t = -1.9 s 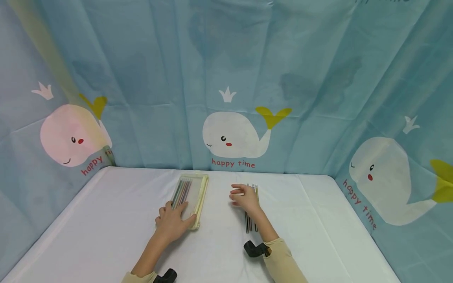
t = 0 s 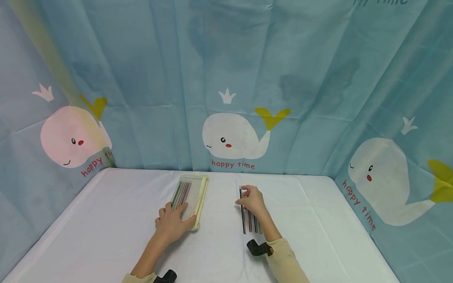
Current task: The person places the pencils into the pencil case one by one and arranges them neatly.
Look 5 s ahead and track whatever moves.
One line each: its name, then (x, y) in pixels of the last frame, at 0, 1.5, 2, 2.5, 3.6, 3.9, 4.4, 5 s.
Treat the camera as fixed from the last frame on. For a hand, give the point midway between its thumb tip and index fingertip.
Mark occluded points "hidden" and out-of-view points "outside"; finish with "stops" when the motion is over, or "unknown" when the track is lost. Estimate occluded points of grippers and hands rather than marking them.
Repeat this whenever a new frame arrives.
black pencil: (242, 210) (238, 209) (239, 208) (238, 207) (230, 205) (227, 205) (220, 207) (215, 210)
right hand: (234, 196) (231, 202) (231, 200) (231, 198) (225, 194) (221, 195) (216, 197) (210, 201)

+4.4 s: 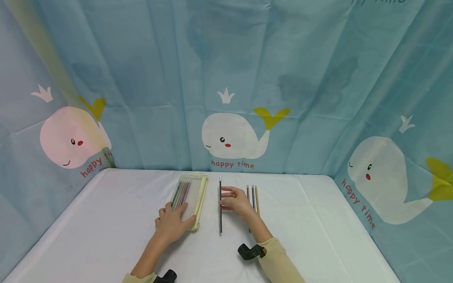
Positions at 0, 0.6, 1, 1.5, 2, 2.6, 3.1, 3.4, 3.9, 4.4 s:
black pencil: (220, 207) (215, 210) (211, 209) (208, 208) (205, 205) (201, 204) (196, 201) stops
right hand: (215, 196) (209, 200) (206, 201) (202, 199) (199, 197) (196, 193) (193, 193) (194, 193) (199, 196) (210, 196)

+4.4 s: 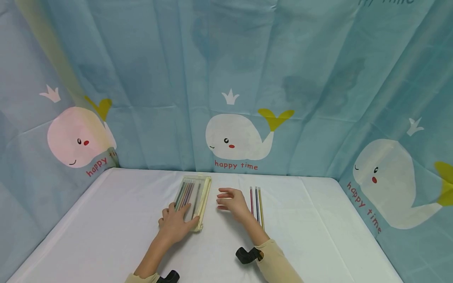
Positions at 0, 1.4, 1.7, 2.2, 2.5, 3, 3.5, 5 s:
right hand: (213, 197) (241, 191) (245, 192) (244, 193) (244, 194) (240, 198) stops

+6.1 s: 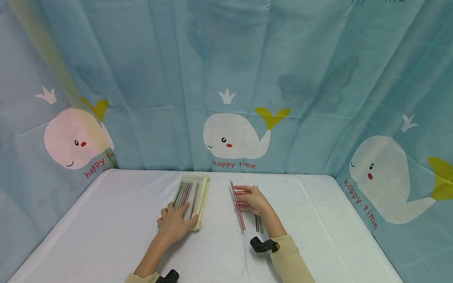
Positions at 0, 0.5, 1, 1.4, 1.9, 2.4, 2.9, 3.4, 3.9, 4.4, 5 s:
red pencil: (238, 205) (231, 206) (227, 207) (224, 207) (221, 209) (218, 208) (215, 207) (213, 206) (206, 205) (203, 203) (196, 201)
right hand: (231, 194) (226, 195) (220, 197) (217, 199) (213, 200) (211, 197) (210, 196) (207, 195) (201, 195) (198, 193) (195, 192)

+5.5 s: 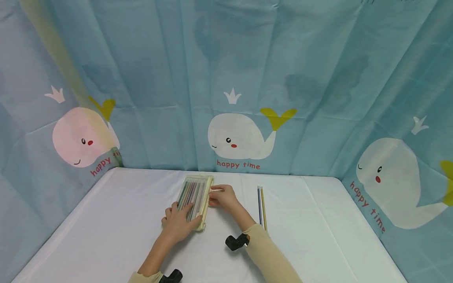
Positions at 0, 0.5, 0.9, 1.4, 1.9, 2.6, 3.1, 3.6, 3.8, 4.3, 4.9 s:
dark blue pencil: (260, 209) (260, 209) (260, 209) (260, 209) (260, 209) (259, 210) (255, 210) (251, 210) stops
right hand: (204, 192) (216, 192) (225, 192) (237, 191) (247, 190) (251, 194) (248, 198) (244, 202) stops

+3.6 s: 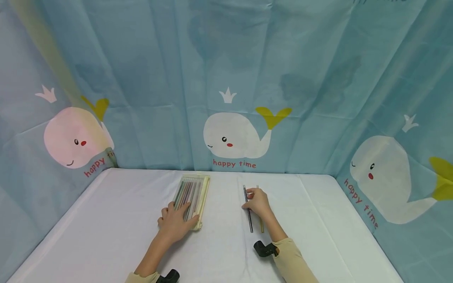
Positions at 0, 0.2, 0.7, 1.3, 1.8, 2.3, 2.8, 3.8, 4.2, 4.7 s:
dark blue pencil: (248, 208) (247, 209) (248, 208) (246, 207) (244, 206) (241, 205) (236, 206) (226, 208) (223, 209) (217, 208)
right hand: (241, 200) (240, 201) (241, 201) (240, 200) (238, 200) (235, 198) (230, 196) (221, 198) (218, 199) (212, 199)

